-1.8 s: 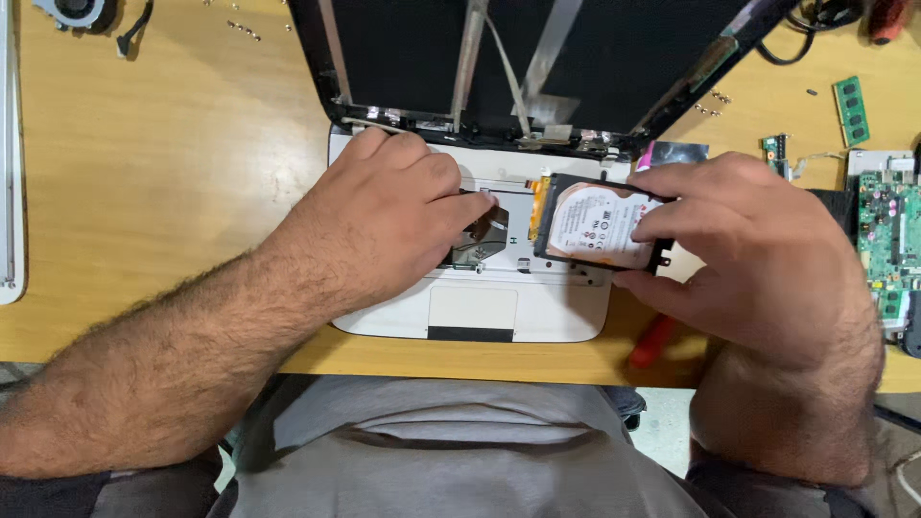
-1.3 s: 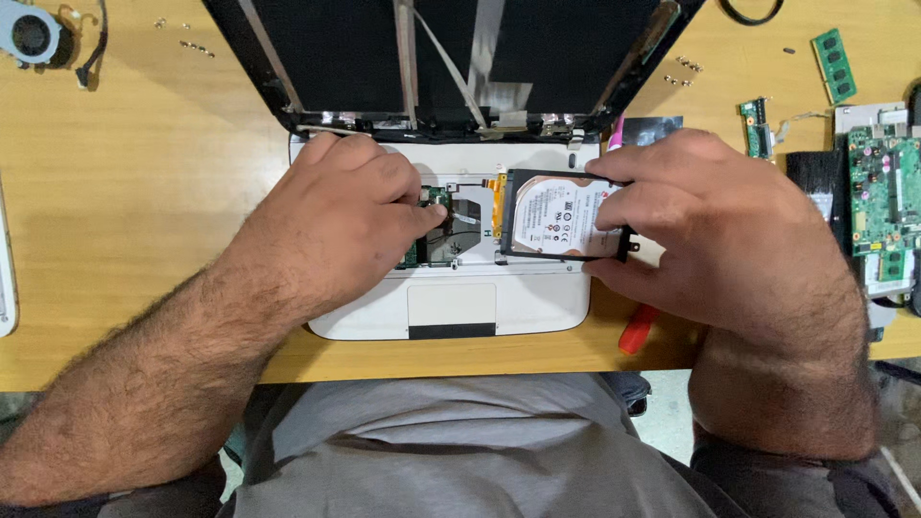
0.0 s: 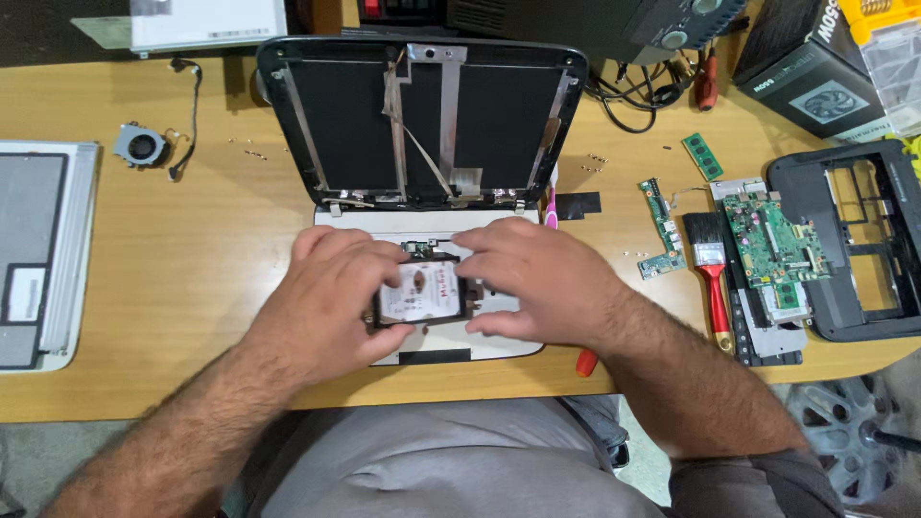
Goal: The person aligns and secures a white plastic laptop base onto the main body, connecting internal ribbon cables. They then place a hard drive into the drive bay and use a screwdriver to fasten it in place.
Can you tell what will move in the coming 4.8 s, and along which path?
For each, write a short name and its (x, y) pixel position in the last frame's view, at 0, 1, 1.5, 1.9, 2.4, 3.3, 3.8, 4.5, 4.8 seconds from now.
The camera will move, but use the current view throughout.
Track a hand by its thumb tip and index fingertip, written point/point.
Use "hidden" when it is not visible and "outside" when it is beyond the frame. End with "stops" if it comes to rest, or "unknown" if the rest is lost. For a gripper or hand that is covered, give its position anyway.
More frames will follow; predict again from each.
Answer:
2.5-inch hard drive with white label: (420, 291) (224, 285) (229, 285) (221, 279) stops
red and orange screwdriver: (587, 361) (598, 350) (613, 322) (502, 258) (477, 263) (502, 261) (525, 265) (529, 258) (534, 258)
left hand: (407, 336)/(393, 285) (224, 327)/(174, 302) (238, 329)/(197, 270) (390, 300)/(398, 255) (424, 276)/(429, 251) (447, 268)/(438, 242) (357, 225)/(366, 241) (173, 246)/(194, 235) (193, 306)/(198, 293)
right hand: (469, 331)/(460, 273) (618, 361)/(588, 359) (609, 336)/(610, 329) (505, 266)/(510, 250) (487, 272)/(491, 256) (496, 267)/(507, 254) (515, 277)/(528, 259) (522, 265)/(537, 253) (528, 267)/(542, 251)

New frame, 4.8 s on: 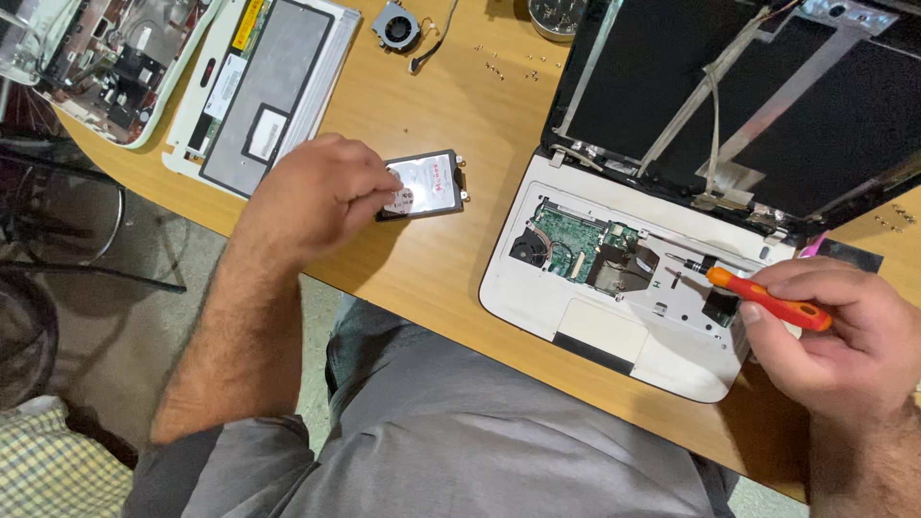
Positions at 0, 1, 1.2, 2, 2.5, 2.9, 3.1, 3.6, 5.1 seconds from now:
2.5-inch hard drive with white label: (420, 184) (420, 184) (420, 184) (420, 184) (422, 183) (648, 279) (699, 287) (684, 284) (678, 277)
red and orange screwdriver: (758, 295) (761, 296) (762, 294) (780, 299) outside (826, 353) (756, 341) (723, 316) (743, 315)
left hand: (391, 196)/(400, 185) (408, 195)/(399, 191) (397, 177)/(394, 176) (403, 155)/(393, 137) (407, 224)/(399, 174) (601, 314)/(610, 269) (644, 321)/(659, 270) (600, 223)/(625, 210) (624, 239)/(610, 228)
right hand: (747, 302)/(781, 294) (748, 302)/(783, 296) (748, 300)/(783, 298) (771, 308)/(803, 302) (908, 288)/outside (741, 363)/(810, 345) (683, 360)/(763, 333) (681, 335)/(721, 316) (714, 318)/(751, 310)

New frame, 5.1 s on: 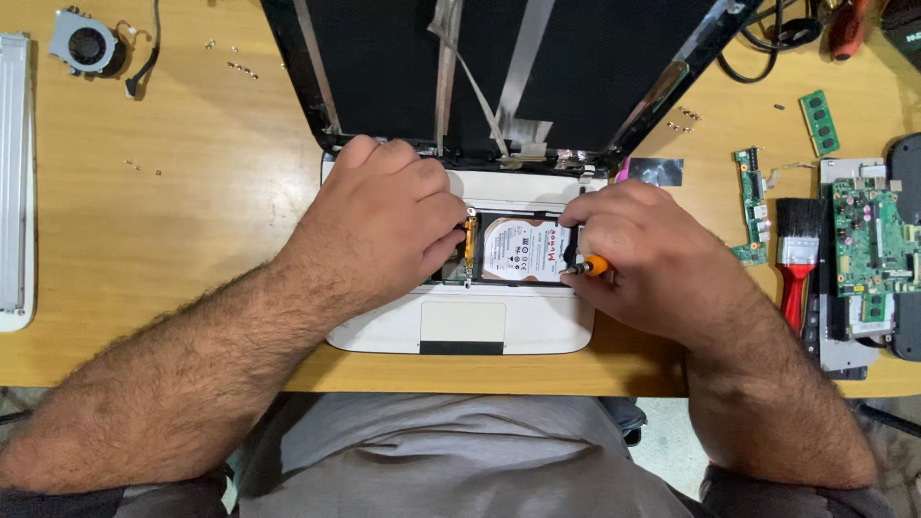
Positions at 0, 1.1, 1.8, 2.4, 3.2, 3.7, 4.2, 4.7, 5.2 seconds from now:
red and orange screwdriver: (590, 266) (585, 264) (591, 270) (636, 263) (667, 243) (645, 236) (677, 241) (661, 241) (661, 241)
left hand: (459, 229)/(439, 223) (456, 219)/(440, 215) (451, 253)/(447, 241) (461, 263)/(445, 256) (442, 233)/(437, 235) (445, 233)/(442, 239) (402, 240)/(387, 240) (63, 155)/(68, 144) (117, 168)/(126, 154)
right hand: (568, 276)/(594, 261) (546, 278)/(590, 255) (557, 270)/(594, 265) (606, 314)/(632, 262) (631, 239)/(656, 225) (628, 242)/(649, 243) (644, 238)/(673, 228) (638, 232)/(670, 225) (633, 233)/(666, 226)

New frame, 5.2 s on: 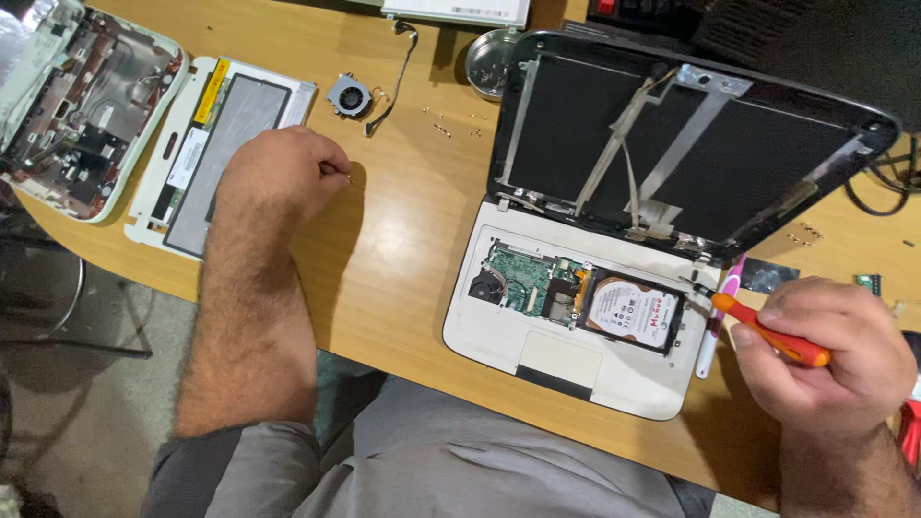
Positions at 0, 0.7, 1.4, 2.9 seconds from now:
red and orange screwdriver: (763, 327) (767, 317) (705, 316) (696, 336)
left hand: (337, 177)/(343, 169) (554, 272)/(555, 266) (591, 270)/(591, 266) (606, 296)/(606, 298)
right hand: (735, 315)/(770, 314) (748, 324)/(773, 308) (690, 334)/(704, 320) (669, 345)/(684, 331)

